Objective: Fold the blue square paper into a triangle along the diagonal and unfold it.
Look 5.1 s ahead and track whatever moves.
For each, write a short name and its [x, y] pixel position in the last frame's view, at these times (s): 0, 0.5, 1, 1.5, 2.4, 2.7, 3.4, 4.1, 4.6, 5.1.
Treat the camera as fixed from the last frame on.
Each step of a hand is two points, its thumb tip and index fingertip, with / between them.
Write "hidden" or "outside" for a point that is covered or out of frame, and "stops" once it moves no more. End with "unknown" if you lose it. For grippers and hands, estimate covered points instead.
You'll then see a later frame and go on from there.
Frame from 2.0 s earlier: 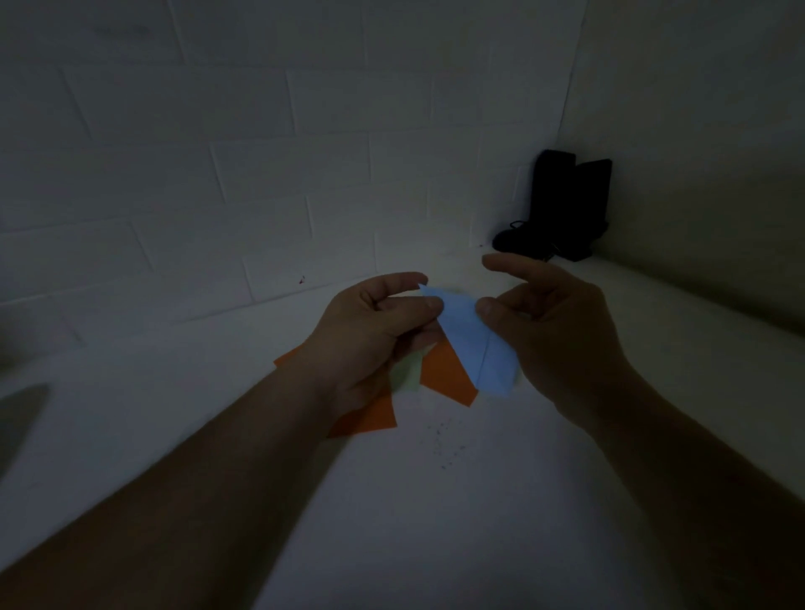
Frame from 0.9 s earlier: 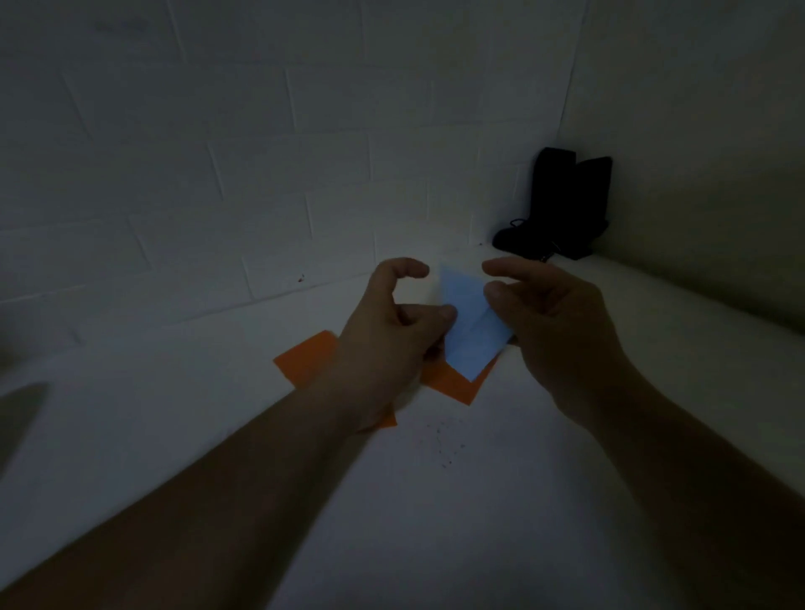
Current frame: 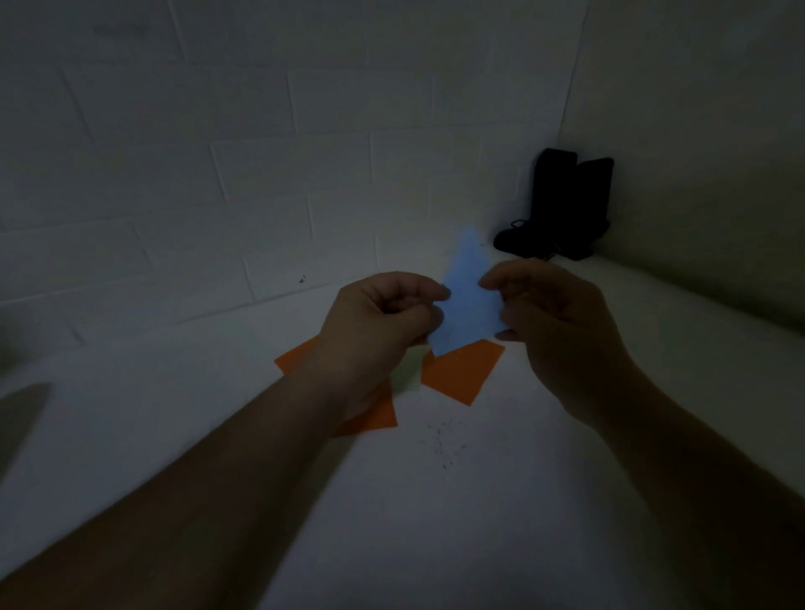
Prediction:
light blue square paper: [467, 303] [468, 306] [481, 307] [478, 306] [477, 315] [477, 303] [475, 304] [481, 315] [483, 332] [486, 342]
left hand: [431, 313]/[443, 301] [402, 322]/[447, 297] [440, 304]/[449, 291] [430, 299]/[444, 294] [436, 297]/[436, 276] [441, 299]/[438, 277] [445, 298]/[444, 286] [443, 295]/[452, 291] [450, 304]/[458, 298] [454, 312]/[460, 314]
right hand: [504, 308]/[486, 290] [482, 321]/[478, 297] [483, 304]/[482, 296] [490, 301]/[483, 284] [484, 299]/[487, 278] [485, 295]/[496, 264] [483, 291]/[491, 281] [484, 289]/[484, 286] [475, 299]/[477, 301] [469, 306]/[469, 312]

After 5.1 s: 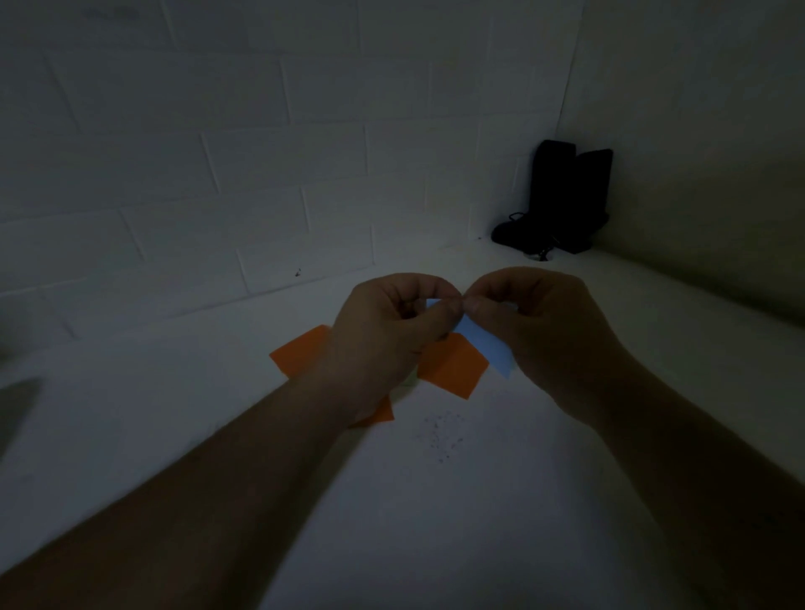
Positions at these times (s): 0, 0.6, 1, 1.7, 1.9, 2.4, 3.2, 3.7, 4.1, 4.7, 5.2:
light blue square paper: [483, 335] [477, 315] [479, 329] [465, 318] [465, 317] [466, 317] [474, 340] [471, 321] [477, 317] [479, 313] [480, 307]
left hand: [451, 305]/[457, 306] [439, 299]/[450, 294] [451, 304]/[458, 304] [437, 294]/[445, 298] [435, 293]/[442, 296] [436, 291]/[444, 296] [446, 311]/[455, 317] [433, 302]/[441, 306] [434, 302]/[444, 306] [425, 297]/[439, 301] [421, 290]/[435, 287]
right hand: [467, 298]/[466, 304] [477, 288]/[480, 291] [473, 297]/[473, 301] [475, 293]/[481, 298] [482, 290]/[483, 293] [489, 288]/[489, 288] [464, 309]/[470, 316] [481, 298]/[484, 300] [489, 297]/[488, 296] [495, 293]/[494, 294] [487, 291]/[474, 279]

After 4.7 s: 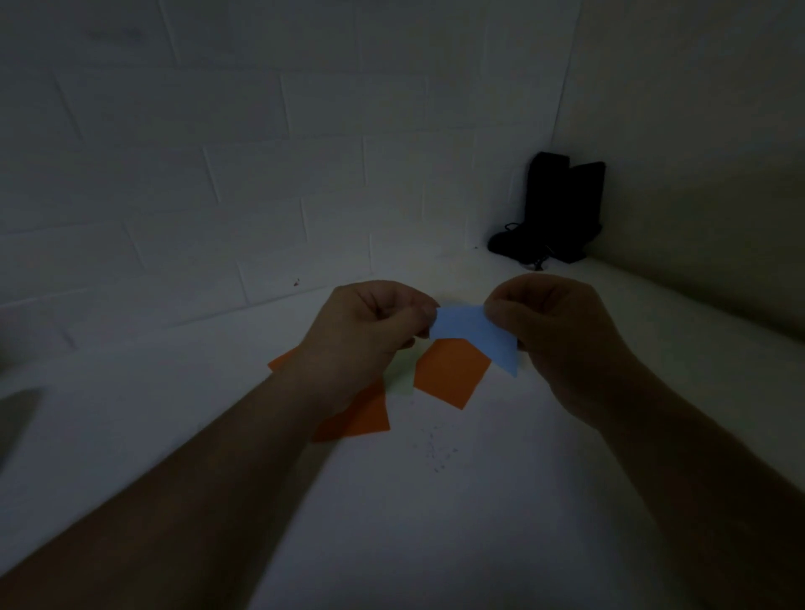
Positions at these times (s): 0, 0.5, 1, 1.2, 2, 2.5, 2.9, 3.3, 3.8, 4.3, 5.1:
light blue square paper: [473, 326] [475, 319] [469, 359] [461, 380] [449, 329] [450, 328] [453, 321] [456, 316] [455, 342] [456, 345] [452, 353]
left hand: [420, 309]/[434, 314] [417, 303]/[431, 299] [423, 310]/[442, 301] [435, 317]/[453, 310] [438, 311]/[421, 256] [440, 323]/[419, 276] [430, 304]/[437, 303] [422, 307]/[432, 290] [408, 307]/[440, 311] [431, 307]/[439, 300] [430, 310]/[441, 317]
right hand: [489, 306]/[488, 307] [481, 303]/[469, 291] [472, 332]/[460, 313] [463, 354]/[451, 318] [472, 314]/[465, 310] [476, 306]/[477, 303] [479, 303]/[482, 295] [485, 302]/[489, 285] [494, 294]/[487, 299] [479, 311]/[480, 294] [475, 315]/[475, 325]

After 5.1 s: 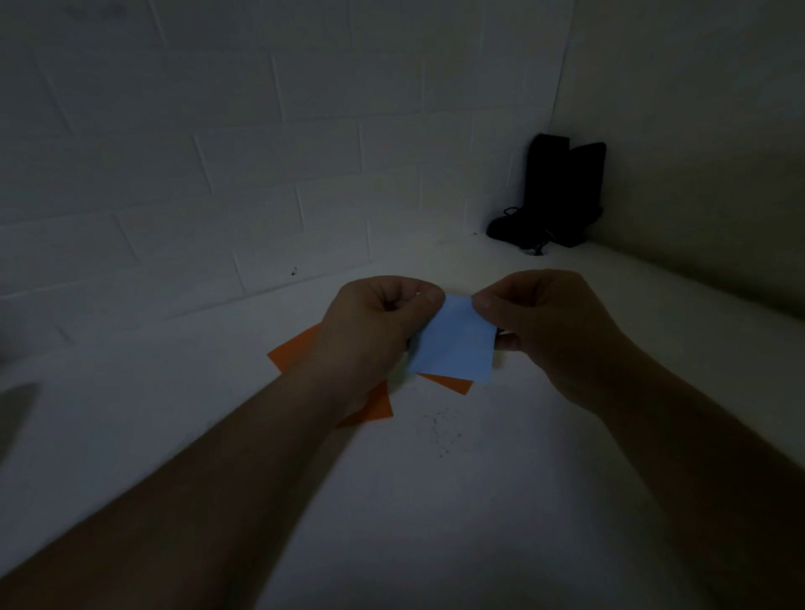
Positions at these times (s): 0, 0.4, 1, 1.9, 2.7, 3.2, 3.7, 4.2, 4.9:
light blue square paper: [454, 338] [450, 353] [448, 354] [459, 340] [436, 320] [436, 304] [442, 305] [451, 312] [447, 314]
left hand: [432, 295]/[442, 302] [452, 308]/[447, 293] [447, 308]/[423, 268] [430, 293]/[395, 252] [422, 299]/[425, 286] [428, 293]/[435, 279] [428, 302]/[445, 262] [447, 284]/[448, 279] [432, 300]/[435, 281]
right hand: [477, 299]/[478, 309] [467, 306]/[472, 325] [468, 314]/[470, 324] [481, 310]/[493, 317] [461, 340]/[457, 317] [469, 314]/[468, 300] [477, 298]/[475, 276] [483, 282]/[485, 274] [490, 287]/[490, 278]

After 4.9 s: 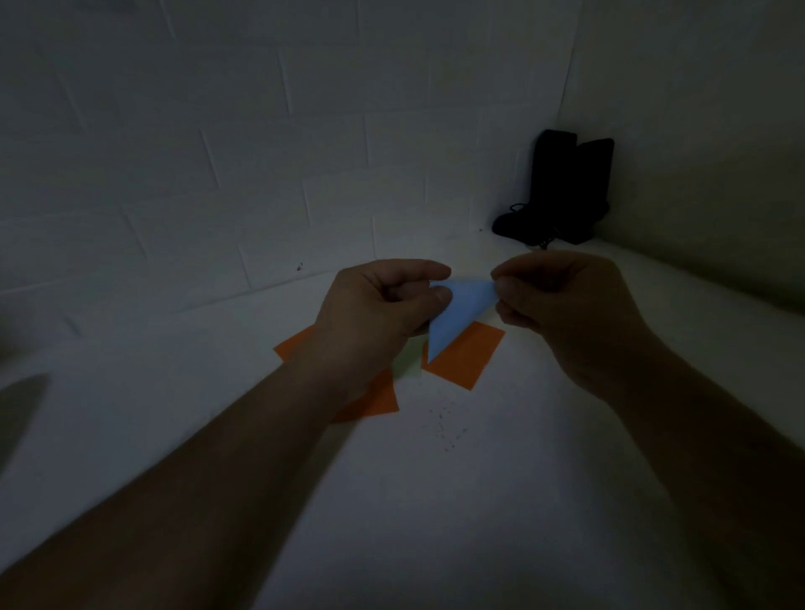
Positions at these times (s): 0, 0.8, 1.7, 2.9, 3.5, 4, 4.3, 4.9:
light blue square paper: [454, 309] [463, 316] [462, 309] [461, 282] [455, 276] [446, 269] [422, 252] [442, 262]
left hand: [438, 295]/[442, 276] [447, 301]/[452, 285] [442, 294]/[445, 280] [435, 277]/[435, 262] [429, 271]/[425, 258] [421, 267]/[414, 253] [399, 250]/[390, 232] [417, 259]/[411, 241]
right hand: [497, 283]/[497, 273] [487, 289]/[493, 242] [478, 285]/[496, 242] [457, 301]/[481, 245] [445, 314]/[465, 255] [444, 320]/[464, 262] [449, 324]/[468, 256] [445, 311]/[444, 289]

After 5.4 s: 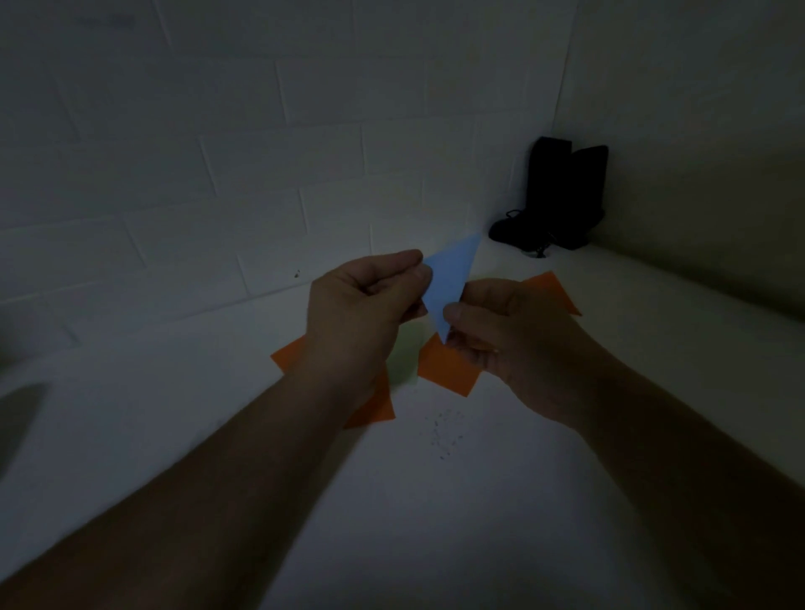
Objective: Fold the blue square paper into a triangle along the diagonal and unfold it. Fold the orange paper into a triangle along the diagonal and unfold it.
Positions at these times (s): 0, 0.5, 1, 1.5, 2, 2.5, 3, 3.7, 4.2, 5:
light blue square paper: [449, 279] [456, 303] [445, 306] [449, 315] [447, 317] [445, 323] [463, 304] [535, 248] [496, 305] [486, 307]
orange square paper: [449, 363] [449, 363] [449, 363] [449, 363] [449, 363] [449, 363] [449, 363] [449, 363] [472, 367] [475, 384]
left hand: [421, 275]/[417, 258] [431, 289]/[431, 276] [422, 291]/[426, 276] [432, 297]/[433, 283] [433, 303]/[434, 288] [430, 307]/[437, 296] [445, 315]/[433, 272] [421, 303]/[425, 278] [477, 386]/[472, 368] [461, 416]/[453, 334]
right hand: [443, 314]/[436, 308] [468, 298]/[477, 311] [497, 289]/[501, 294] [472, 304]/[486, 317] [485, 306]/[490, 302] [494, 301]/[491, 305] [485, 302]/[487, 296] [564, 274]/[569, 262] [526, 311]/[530, 302] [467, 348]/[472, 342]

